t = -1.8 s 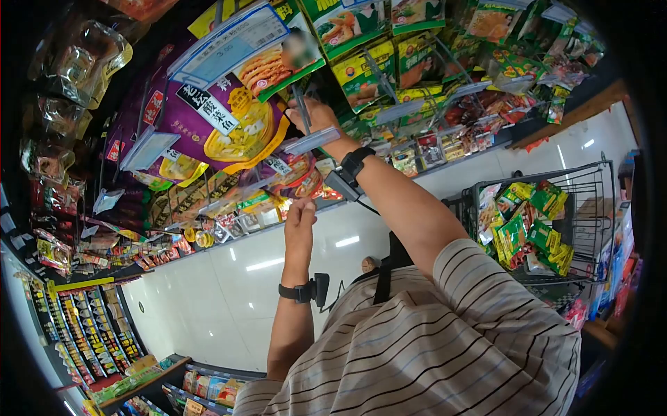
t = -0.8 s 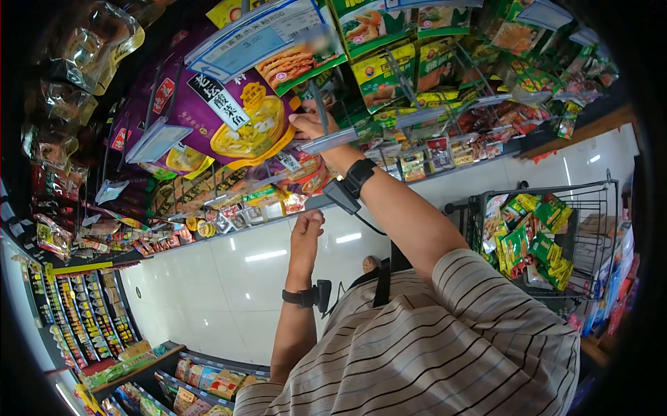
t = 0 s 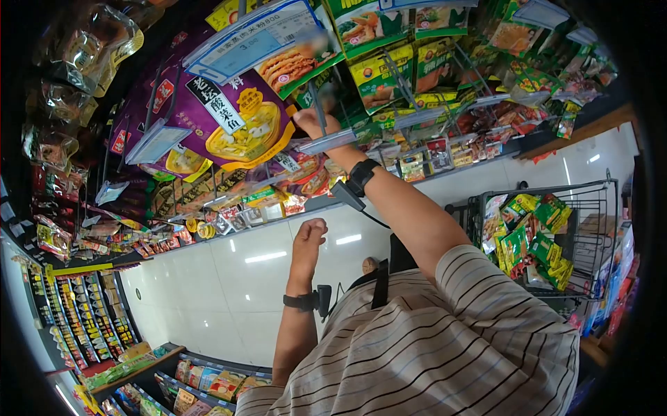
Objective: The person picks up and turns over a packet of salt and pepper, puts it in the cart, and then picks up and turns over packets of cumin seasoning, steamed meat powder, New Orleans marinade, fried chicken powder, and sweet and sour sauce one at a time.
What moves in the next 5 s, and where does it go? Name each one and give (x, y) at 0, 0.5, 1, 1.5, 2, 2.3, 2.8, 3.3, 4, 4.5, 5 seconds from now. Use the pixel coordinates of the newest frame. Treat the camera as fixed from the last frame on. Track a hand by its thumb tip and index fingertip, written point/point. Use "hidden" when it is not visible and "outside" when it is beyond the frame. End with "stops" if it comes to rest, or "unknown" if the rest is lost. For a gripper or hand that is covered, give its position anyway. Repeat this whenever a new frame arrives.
white steamed meat powder packet: (492, 224) (492, 224) (492, 224) (492, 224) (492, 224) (492, 224) (494, 216) (486, 219) (532, 258) (529, 262) (504, 250)
left hand: (319, 223)/(324, 223) (320, 228)/(324, 228) (343, 242)/(345, 244) (382, 260)/(382, 257) (431, 270)/(428, 271) (472, 273)/(464, 274) (460, 295)/(450, 296) (450, 306)/(441, 306) (483, 282)/(474, 274) (520, 276)/(512, 265) (496, 254)/(496, 253)
right hand: (294, 119)/(299, 116) (300, 112)/(299, 116) (402, 220)/(397, 221) (461, 275)/(456, 272) (518, 256)/(511, 255) (527, 244)/(521, 245) (511, 207)/(509, 203) (503, 201)/(502, 197) (550, 254)/(546, 253) (569, 257)/(565, 260) (540, 257)/(533, 260)

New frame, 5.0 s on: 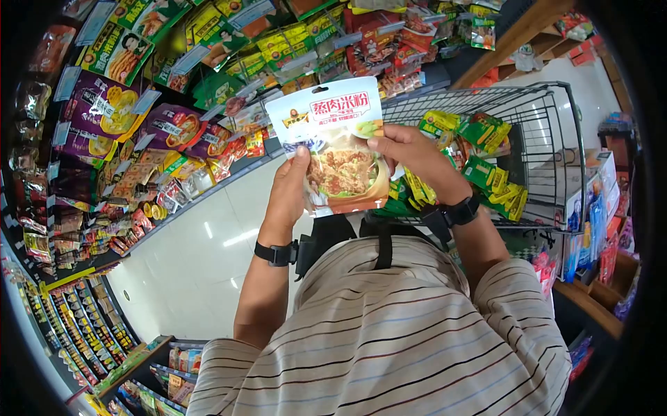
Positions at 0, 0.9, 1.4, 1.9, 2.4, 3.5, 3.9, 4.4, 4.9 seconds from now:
white steamed meat powder packet: (331, 148) (304, 183) (303, 191) (298, 192) (288, 198) (283, 162) (289, 158) (286, 157) (288, 146)
left hand: (300, 149)/(319, 153) (271, 186)/(291, 185) (269, 194)/(290, 194) (266, 197)/(286, 196) (256, 202)/(278, 200) (264, 150)/(273, 154) (270, 147)/(279, 154) (267, 147)/(274, 154) (271, 145)/(282, 151)
right hand: (372, 142)/(374, 151) (577, 377)/(551, 374) (576, 368)/(554, 370) (561, 382)/(538, 385) (317, 138)/(306, 137) (293, 141)/(293, 148) (297, 136)/(297, 143) (295, 136)/(295, 144) (287, 149)/(289, 149)

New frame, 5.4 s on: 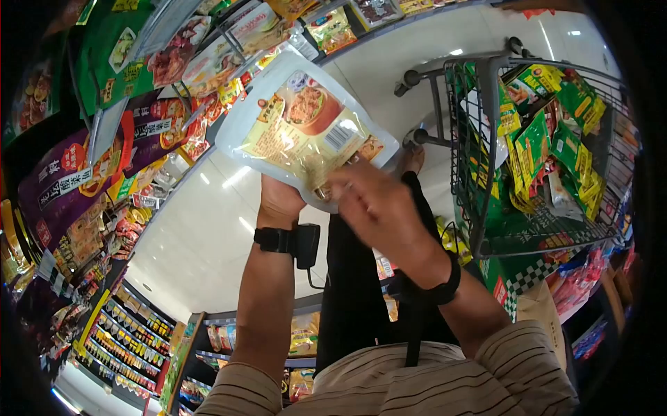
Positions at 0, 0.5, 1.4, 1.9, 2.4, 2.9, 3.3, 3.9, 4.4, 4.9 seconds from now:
white steamed meat powder packet: (304, 130) (307, 135) (303, 124) (305, 123) (306, 122) (329, 116) (332, 113) (331, 117) (334, 116) (329, 124)
left hand: (266, 136)/(303, 117) (280, 133)/(308, 120) (254, 136)/(288, 117) (255, 134)/(287, 116) (252, 134)/(286, 115) (288, 146)/(308, 139) (296, 155)/(309, 154) (293, 159)/(307, 159) (294, 151)/(302, 147) (293, 135)/(303, 133)
right hand: (338, 199)/(338, 175) (355, 137)/(350, 130) (361, 148)/(350, 139) (363, 150)/(353, 139) (361, 149)/(352, 139) (371, 132)/(363, 122) (373, 130)/(365, 119) (375, 129)/(365, 117) (376, 130)/(367, 118) (373, 137)/(363, 126)

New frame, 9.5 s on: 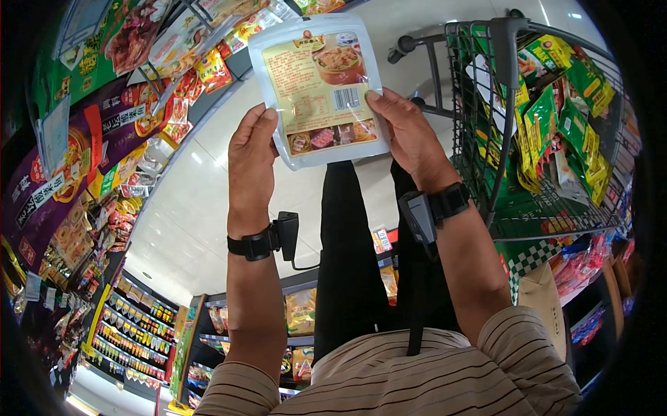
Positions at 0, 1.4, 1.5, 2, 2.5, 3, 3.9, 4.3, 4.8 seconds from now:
white steamed meat powder packet: (320, 93) (272, 96) (269, 92) (253, 90) (250, 82) (246, 53) (236, 42) (235, 38) (228, 26)
left hand: (269, 110)/(277, 103) (275, 123)/(287, 124) (274, 125)/(280, 124) (262, 109)/(267, 104) (237, 93)/(245, 89) (227, 63)/(230, 64) (218, 55)/(224, 58) (217, 49)/(223, 50) (219, 56)/(212, 49)
right hand: (373, 92)/(355, 89) (349, 97)/(351, 76) (325, 94)/(327, 70) (291, 79)/(281, 87) (284, 63)/(276, 74) (271, 35)/(267, 43) (257, 23)/(260, 31) (259, 18)/(263, 25) (276, 31)/(268, 31)

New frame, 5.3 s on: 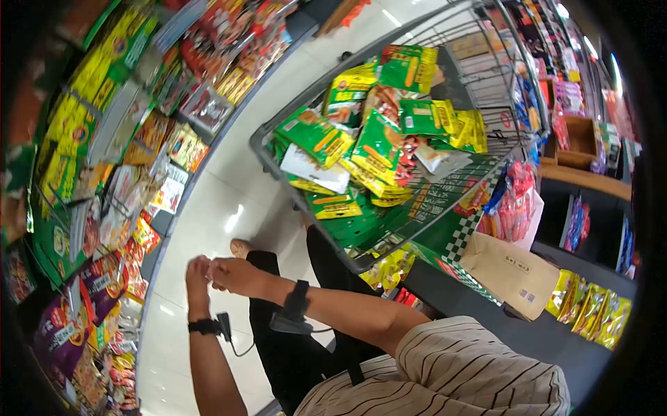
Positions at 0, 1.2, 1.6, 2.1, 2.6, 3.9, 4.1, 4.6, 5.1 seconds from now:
orange New Orleans marinade packet: (384, 103) (384, 103) (384, 103) (378, 106) (382, 106) (444, 173) (419, 235) (310, 405) outside
left hand: (200, 259)/(204, 257) (359, 193)/(351, 189) (356, 199)/(351, 195) (354, 202)/(352, 197) (358, 200)/(356, 197) (391, 230)/(378, 190) (313, 340)/(268, 306) outside outside
right hand: (209, 272)/(212, 280) (506, 78)/(496, 74) (426, 88)/(420, 89) (389, 107)/(385, 97) (393, 114)/(394, 105) (496, 129)/(488, 137) (494, 181)/(480, 188) outside outside

